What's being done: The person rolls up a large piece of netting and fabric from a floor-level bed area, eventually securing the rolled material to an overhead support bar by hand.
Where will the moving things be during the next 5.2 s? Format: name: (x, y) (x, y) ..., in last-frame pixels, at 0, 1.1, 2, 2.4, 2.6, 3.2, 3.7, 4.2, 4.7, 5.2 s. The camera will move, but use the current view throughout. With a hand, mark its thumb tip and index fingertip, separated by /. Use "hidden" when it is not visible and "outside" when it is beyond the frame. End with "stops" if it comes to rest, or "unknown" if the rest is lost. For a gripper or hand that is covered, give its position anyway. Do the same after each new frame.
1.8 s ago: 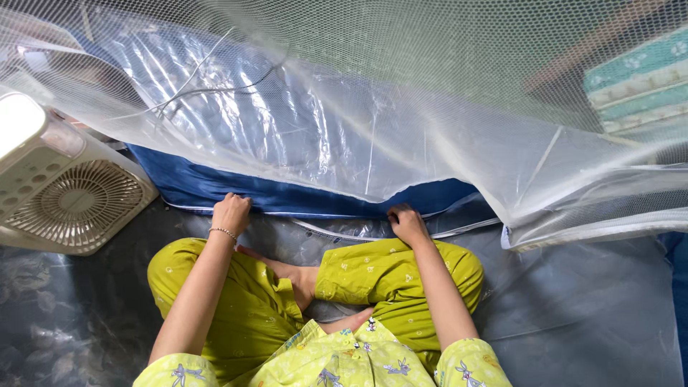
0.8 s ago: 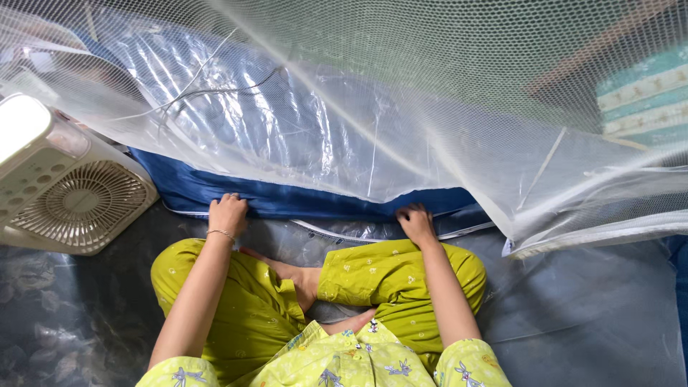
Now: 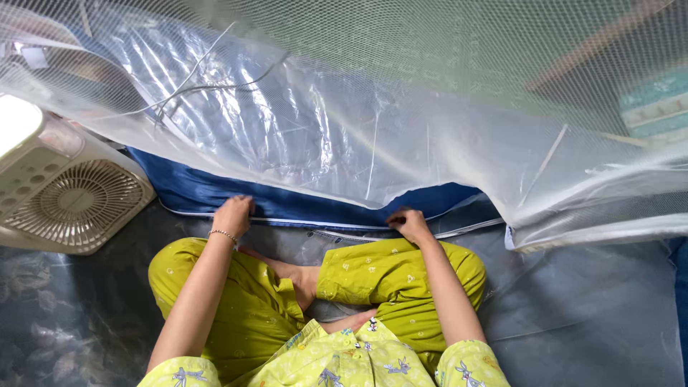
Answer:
left hand: (246, 211)/(251, 208) (246, 215)/(250, 211) (247, 216)/(248, 216) (249, 206)/(248, 203) (244, 210)/(245, 210) (244, 209)/(244, 209) (233, 212)/(230, 211) (228, 204)/(229, 205) (226, 210)/(217, 210) (229, 208)/(209, 217)
right hand: (391, 225)/(388, 219) (389, 219)/(384, 215) (391, 217)/(389, 214) (389, 213)/(392, 210) (391, 215)/(394, 212) (393, 215)/(392, 209) (397, 208)/(403, 206) (407, 209)/(407, 206) (402, 208)/(440, 214) (412, 206)/(426, 213)

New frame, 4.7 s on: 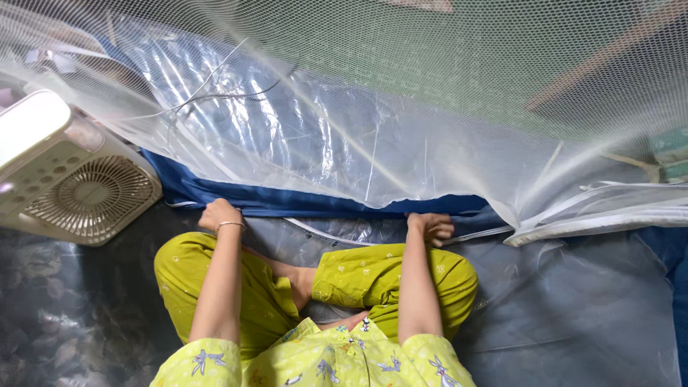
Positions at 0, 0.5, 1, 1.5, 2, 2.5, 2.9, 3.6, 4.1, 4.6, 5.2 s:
white mosquito net flap with blue fabric hem: (331, 197) (331, 197) (331, 200) (332, 199) (332, 197) (332, 205) (334, 196) (328, 208) stops
left hand: (234, 209)/(225, 209) (237, 207)/(217, 215) (227, 204)/(225, 210) (227, 203)/(221, 204) (223, 204)/(213, 205) (206, 206)/(201, 203) (216, 172)/(207, 177) (193, 202)/(191, 203) (198, 197)/(196, 197) (198, 208)/(199, 205) (185, 180)/(182, 181)
right hand: (406, 214)/(444, 221) (417, 212)/(430, 220) (429, 211)/(432, 216) (427, 209)/(426, 207) (428, 210)/(423, 202) (434, 216)/(433, 209) (432, 215)/(434, 206) (435, 217)/(434, 210) (443, 217)/(438, 216) (453, 218)/(445, 211) (445, 223)/(445, 223)

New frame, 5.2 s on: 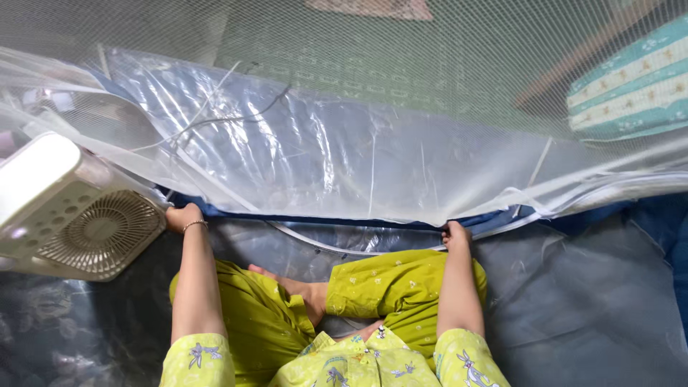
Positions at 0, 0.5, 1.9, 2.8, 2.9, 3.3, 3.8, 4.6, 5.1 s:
white mosquito net flap with blue fabric hem: (328, 219) (330, 214) (332, 213) (338, 210) (339, 208) (339, 208) (339, 206) (339, 215) (336, 195)
left hand: (183, 203)/(179, 204) (204, 202)/(188, 199) (203, 211)/(195, 209) (206, 204)/(200, 205) (200, 201)/(200, 205) (199, 192)/(197, 194) (198, 209)/(177, 202) (179, 207)/(179, 207) (175, 185)/(176, 186)
right hand: (443, 220)/(443, 220) (446, 211)/(447, 210) (460, 219)/(456, 209) (473, 218)/(463, 213) (473, 215)/(466, 212) (465, 212)/(471, 219) (479, 214)/(475, 210) (478, 219)/(476, 216) (480, 199)/(487, 201)

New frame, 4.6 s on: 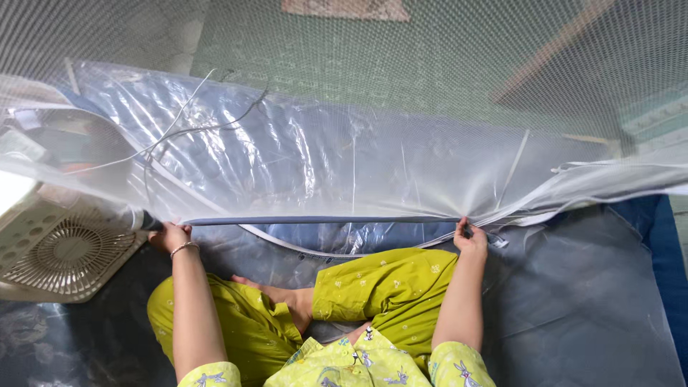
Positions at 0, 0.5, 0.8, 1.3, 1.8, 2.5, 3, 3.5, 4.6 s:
white mosquito net flap with blue fabric hem: (328, 218) (324, 199) (323, 208) (325, 203) (331, 189) (322, 179) (327, 161) (323, 158) (325, 147)
left hand: (164, 218)/(163, 219) (158, 196)/(160, 197) (156, 200)/(150, 208) (165, 192)/(159, 193) (142, 175)/(149, 173) (126, 164)/(134, 171) (144, 152)/(141, 151) (139, 161)/(134, 156) (102, 143)/(108, 141)
right hand: (466, 215)/(463, 213) (466, 196)/(473, 198) (475, 206)/(474, 206) (476, 202)/(477, 202) (489, 200)/(487, 195) (475, 177)/(464, 174) (490, 162)/(495, 165) (507, 157)/(505, 152) (525, 155)/(533, 152)

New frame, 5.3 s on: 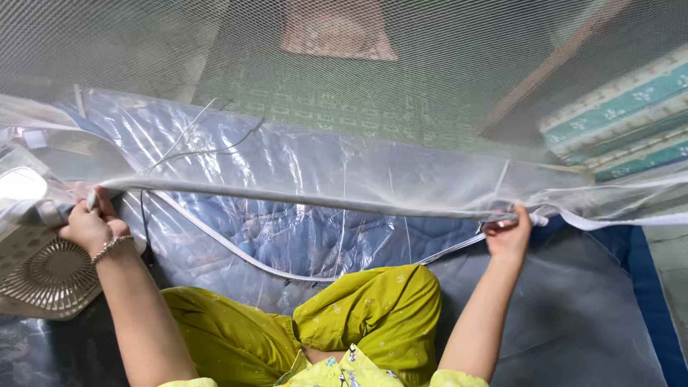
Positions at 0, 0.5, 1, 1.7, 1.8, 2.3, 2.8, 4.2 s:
white mosquito net flap with blue fabric hem: (320, 201) (289, 184) (266, 212) (311, 205) (316, 206) (318, 200) (326, 211) (326, 197)
left hand: (86, 199)/(84, 194) (98, 192)/(98, 201) (10, 232)/(57, 216) (209, 193)/(220, 193) (206, 194)/(214, 190) (211, 193)/(203, 186) (194, 204)/(185, 204) (159, 186)/(149, 176)
right hand: (518, 206)/(512, 212) (407, 193)/(404, 197) (422, 188)/(421, 188) (427, 198)/(425, 198) (439, 201)/(439, 199) (467, 215)/(466, 214) (478, 212)/(482, 209) (493, 207)/(499, 208)

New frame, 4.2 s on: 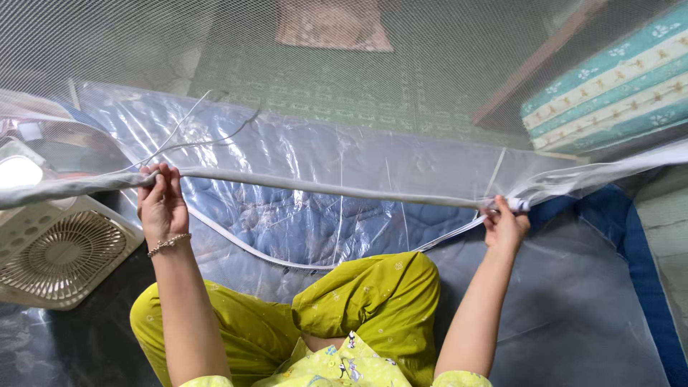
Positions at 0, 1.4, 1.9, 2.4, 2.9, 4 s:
white mosquito net flap with blue fabric hem: (328, 189) (329, 176) (338, 163) (339, 169) (344, 141) (352, 142)
left hand: (158, 177)/(148, 168) (125, 161)/(120, 172) (126, 156)/(122, 147) (109, 141)/(94, 140) (125, 134)/(119, 125) (74, 118)/(73, 112)
right hand: (497, 200)/(502, 201) (525, 186)/(534, 183) (547, 187)/(550, 181) (551, 176)/(563, 179) (575, 176)/(580, 167) (581, 166)/(595, 164)

